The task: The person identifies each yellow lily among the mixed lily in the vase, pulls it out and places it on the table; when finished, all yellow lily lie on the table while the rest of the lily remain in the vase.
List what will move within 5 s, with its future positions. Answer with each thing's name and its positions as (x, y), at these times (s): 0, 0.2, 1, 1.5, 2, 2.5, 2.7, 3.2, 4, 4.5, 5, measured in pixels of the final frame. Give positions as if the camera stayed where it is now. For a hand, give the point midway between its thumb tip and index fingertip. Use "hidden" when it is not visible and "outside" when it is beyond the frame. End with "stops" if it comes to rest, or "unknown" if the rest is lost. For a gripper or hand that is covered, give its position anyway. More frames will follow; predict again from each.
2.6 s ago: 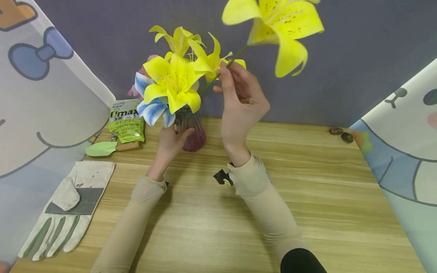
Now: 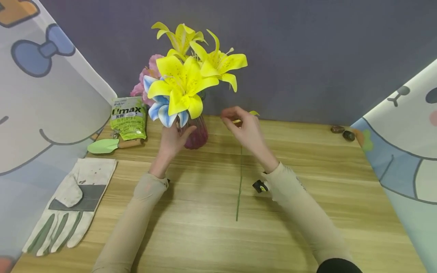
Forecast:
yellow lily: (181, 86) (181, 86) (177, 87) (199, 70) (183, 79) (208, 62) (226, 56) (246, 47) (218, 57) (311, 33) (407, 20)
right hand: (222, 115) (202, 100) (186, 96) (197, 85) (189, 86) (208, 87) (212, 77) (221, 64) (214, 71) (257, 45) (348, 28)

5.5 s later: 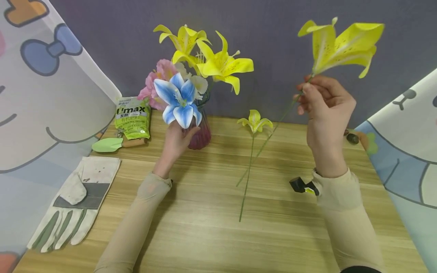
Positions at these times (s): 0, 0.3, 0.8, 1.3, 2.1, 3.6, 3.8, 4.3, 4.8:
yellow lily: (338, 48) (295, 90) (295, 118) (281, 125) stops
yellow lily: (224, 64) (224, 64) (224, 64) (224, 64) (224, 64) (222, 64) (227, 48) (232, 28) (229, 45)
right hand: (309, 79) (293, 112) (296, 136) (283, 141) (295, 130) (203, 89) (207, 79) (213, 66) (208, 74)

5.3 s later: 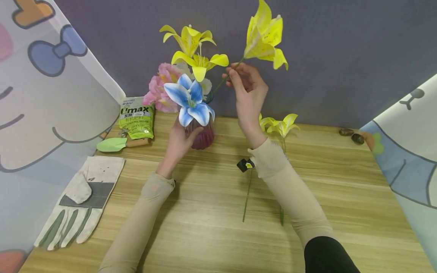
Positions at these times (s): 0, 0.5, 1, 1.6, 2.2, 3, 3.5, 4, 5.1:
yellow lily: (264, 39) (281, 27) (321, 20) (402, 22) (348, 60) (318, 126) (315, 129) (321, 134) (317, 134)
right hand: (229, 66) (242, 57) (272, 41) (337, 34) (333, 92) (323, 147) (320, 149) (328, 137) (319, 157)

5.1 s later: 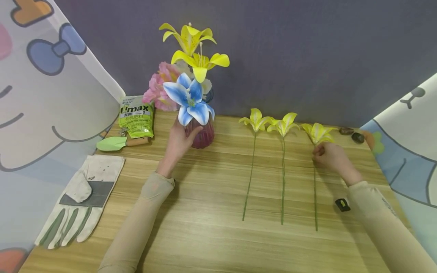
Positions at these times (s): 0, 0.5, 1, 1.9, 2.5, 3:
yellow lily: (200, 62) (200, 62) (200, 62) (200, 66) (209, 58) (233, 32)
left hand: (192, 117) (192, 117) (192, 117) (193, 122) stops
right hand: (319, 156) (314, 156) (309, 132) (206, 82) (203, 75) (217, 54)

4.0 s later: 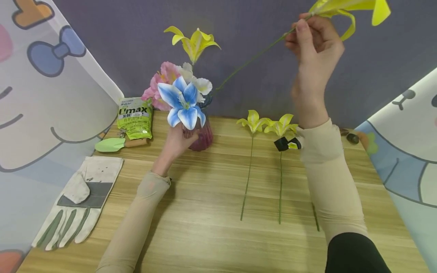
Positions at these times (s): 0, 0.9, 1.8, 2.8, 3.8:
yellow lily: (350, 9) (340, 90) (338, 135) (344, 135) (344, 135)
right hand: (302, 17) (335, 113) (345, 150) (304, 113) (196, 66)

